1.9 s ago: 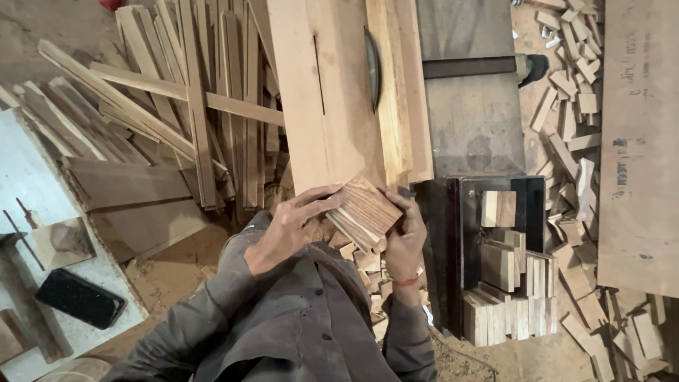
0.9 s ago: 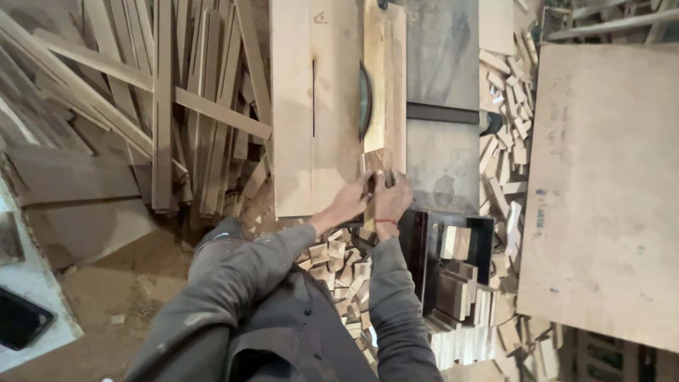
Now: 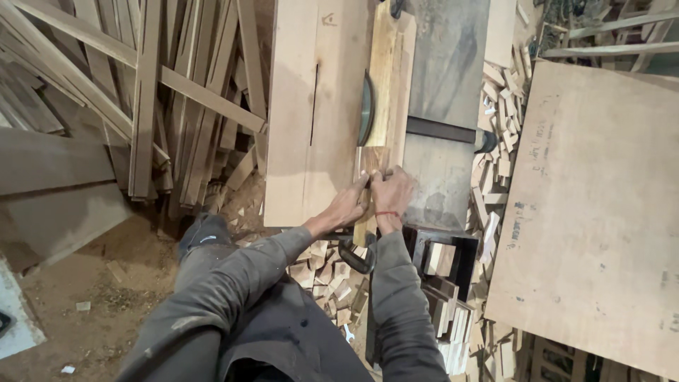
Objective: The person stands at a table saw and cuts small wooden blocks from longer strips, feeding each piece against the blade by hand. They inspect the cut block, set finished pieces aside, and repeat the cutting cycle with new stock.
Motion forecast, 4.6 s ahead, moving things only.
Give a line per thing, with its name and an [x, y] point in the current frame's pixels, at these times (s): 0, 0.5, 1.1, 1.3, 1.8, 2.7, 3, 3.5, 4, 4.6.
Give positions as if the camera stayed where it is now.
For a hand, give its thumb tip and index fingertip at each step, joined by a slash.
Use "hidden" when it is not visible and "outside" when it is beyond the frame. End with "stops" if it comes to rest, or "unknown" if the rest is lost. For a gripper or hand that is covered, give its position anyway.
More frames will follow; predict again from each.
striped wooden block with pale edge: [372, 162] [374, 148] [376, 138] [377, 132] [382, 122] [404, 159] [352, 213] [330, 146] [338, 224] [346, 215]
small pale wooden offcut: hidden hidden hidden hidden [338, 119] [338, 119] [338, 119] [338, 119] [313, 259] hidden
left hand: [364, 199]/[367, 169] [370, 184]/[373, 155] [371, 190]/[376, 155] [371, 186]/[378, 151] [374, 186]/[378, 156] [306, 205]/[315, 185] [330, 195]/[334, 181] [310, 155]/[321, 144] [321, 223]/[317, 220] [326, 218]/[334, 215]
right hand: [377, 172]/[384, 174] [379, 158]/[387, 161] [382, 148]/[389, 151] [383, 144]/[390, 146] [383, 131]/[393, 134] [421, 169]/[425, 168] [375, 223]/[373, 219] [339, 236]/[344, 222] [319, 266]/[320, 257] [353, 229]/[356, 221]

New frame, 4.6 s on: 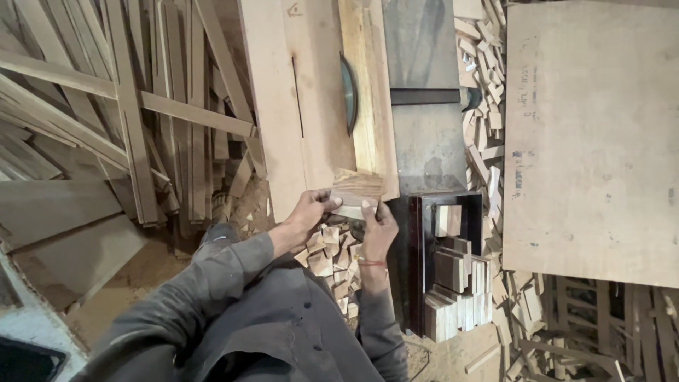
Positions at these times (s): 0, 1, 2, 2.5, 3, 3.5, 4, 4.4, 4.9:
striped wooden block with pale edge: [356, 193] [374, 162] [366, 139] [368, 126] [368, 110] [369, 101] [370, 82] [376, 59] [362, 194]
left hand: [339, 199]/[345, 195] [360, 183]/[363, 160] [366, 168]/[365, 139] [376, 177]/[373, 141] [375, 160]/[371, 127] [377, 156]/[377, 123] [366, 185]/[370, 166] [322, 193]/[324, 170] [345, 181]/[347, 171]
right hand: [366, 204]/[367, 196] [382, 165]/[386, 161] [378, 146]/[383, 148] [378, 131]/[383, 133] [376, 117]/[381, 117] [375, 109]/[380, 110] [371, 90]/[377, 91] [381, 65]/[391, 65] [382, 198]/[380, 199]

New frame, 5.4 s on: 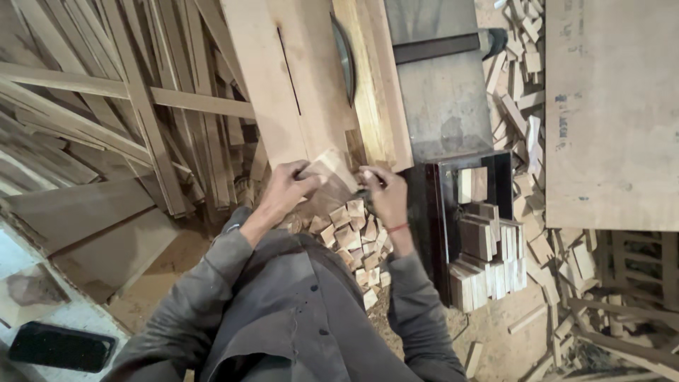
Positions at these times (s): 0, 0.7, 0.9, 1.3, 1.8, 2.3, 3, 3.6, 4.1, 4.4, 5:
striped wooden block with pale edge: [330, 179] [353, 166] [373, 140] [373, 122] [371, 105] [370, 92] [367, 80] [369, 71] [389, 68] [370, 150] [368, 188]
left hand: [320, 180]/[318, 179] [336, 168]/[339, 164] [353, 164]/[352, 144] [381, 162]/[374, 133] [387, 149]/[374, 109] [390, 131]/[377, 97] [390, 124]/[379, 88] [392, 108]/[381, 80] [373, 131]/[365, 108] [356, 160]/[354, 144] [363, 191]/[360, 184]
right hand: [366, 174]/[362, 168] [367, 174]/[370, 167] [381, 147]/[389, 139] [380, 129]/[390, 128] [380, 109]/[389, 107] [378, 94]/[387, 88] [373, 80]/[382, 76] [370, 69]/[381, 64] [393, 73]/[406, 67] [391, 177]/[393, 165] [373, 191]/[375, 172]

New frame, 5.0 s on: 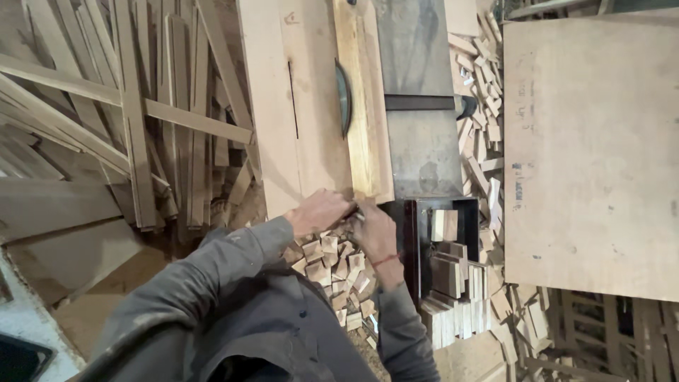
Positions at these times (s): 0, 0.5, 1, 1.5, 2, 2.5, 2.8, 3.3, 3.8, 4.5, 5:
striped wooden block with pale edge: [351, 211] [363, 156] [360, 149] [361, 127] [360, 118] [361, 112] [362, 108] [361, 88] [401, 173] [421, 320] hidden
left hand: [346, 214]/[344, 208] [360, 186]/[359, 157] [369, 189]/[360, 157] [373, 168]/[360, 136] [372, 157]/[359, 124] [375, 159]/[364, 128] [375, 155]/[364, 124] [371, 151]/[369, 128] [334, 227]/[338, 209] [310, 251]/[314, 243] [301, 247]/[304, 238]
right hand: [356, 213]/[360, 197] [372, 160]/[379, 157] [369, 155]/[378, 156] [370, 132]/[378, 133] [369, 122]/[377, 122] [368, 116]/[378, 115] [367, 112]/[378, 113] [362, 92]/[371, 91] [414, 177]/[417, 179] [400, 308]/[405, 302] [441, 279]/[449, 277]

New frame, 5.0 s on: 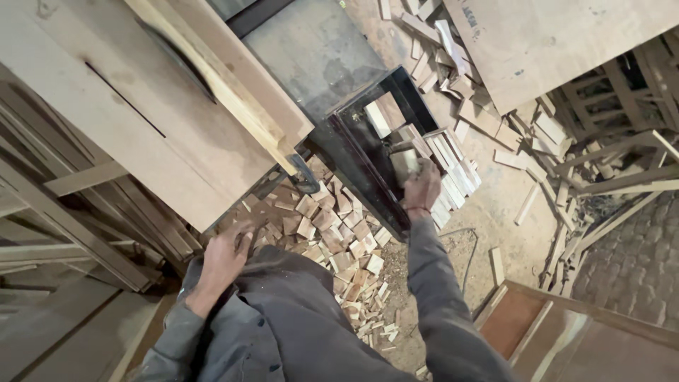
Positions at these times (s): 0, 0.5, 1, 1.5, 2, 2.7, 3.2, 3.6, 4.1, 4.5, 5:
golden-brown wooden block: [405, 162] [329, 199] [311, 207] [278, 187] [277, 190] [252, 122] [241, 105] [228, 88] [216, 72] [208, 65] [201, 56]
left hand: [250, 234]/[250, 222] [296, 196]/[315, 202] [293, 217]/[295, 202] [263, 207]/[265, 187] [255, 210]/[258, 185] [240, 153]/[234, 131] [263, 140]/[241, 107] [258, 126]/[230, 92] [244, 110]/[221, 76] [240, 98]/[215, 64] [238, 93]/[217, 63]
right hand: [413, 169]/[419, 162] [361, 202]/[359, 195] [321, 186]/[315, 161] [295, 180]/[291, 152] [295, 177]/[291, 160] [258, 123]/[259, 109] [255, 107]/[266, 104] [245, 88]/[251, 84] [232, 70]/[238, 65] [224, 61]/[230, 54] [214, 53]/[223, 46]

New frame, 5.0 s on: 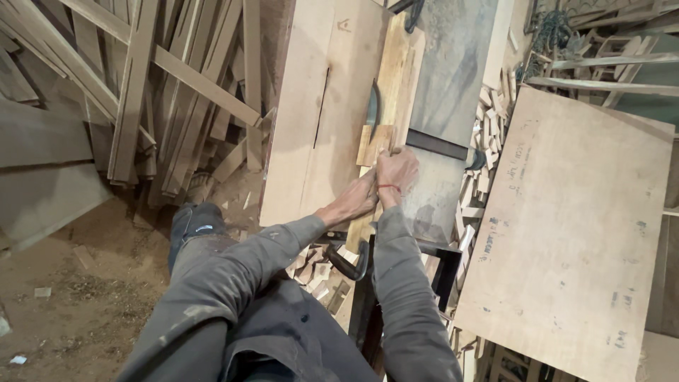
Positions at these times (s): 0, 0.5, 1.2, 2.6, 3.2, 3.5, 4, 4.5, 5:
golden-brown wooden block: [376, 143] [380, 133] [391, 95] [347, 214] [365, 193] [364, 193] [368, 175] [373, 159] [375, 148]
left hand: [376, 187]/[384, 160] [376, 184]/[385, 157] [312, 203]/[321, 187] [331, 212]/[331, 210] [349, 220]/[359, 193] [355, 225]/[362, 191] [358, 224]/[362, 188] [366, 204]/[369, 169] [374, 198]/[376, 161]
right hand: [384, 150]/[391, 151] [387, 139]/[393, 140] [396, 94]/[404, 97] [337, 256]/[338, 247] [372, 195]/[377, 195] [373, 206]/[378, 205] [374, 186]/[382, 189] [380, 168]/[387, 171] [385, 155]/[390, 156]

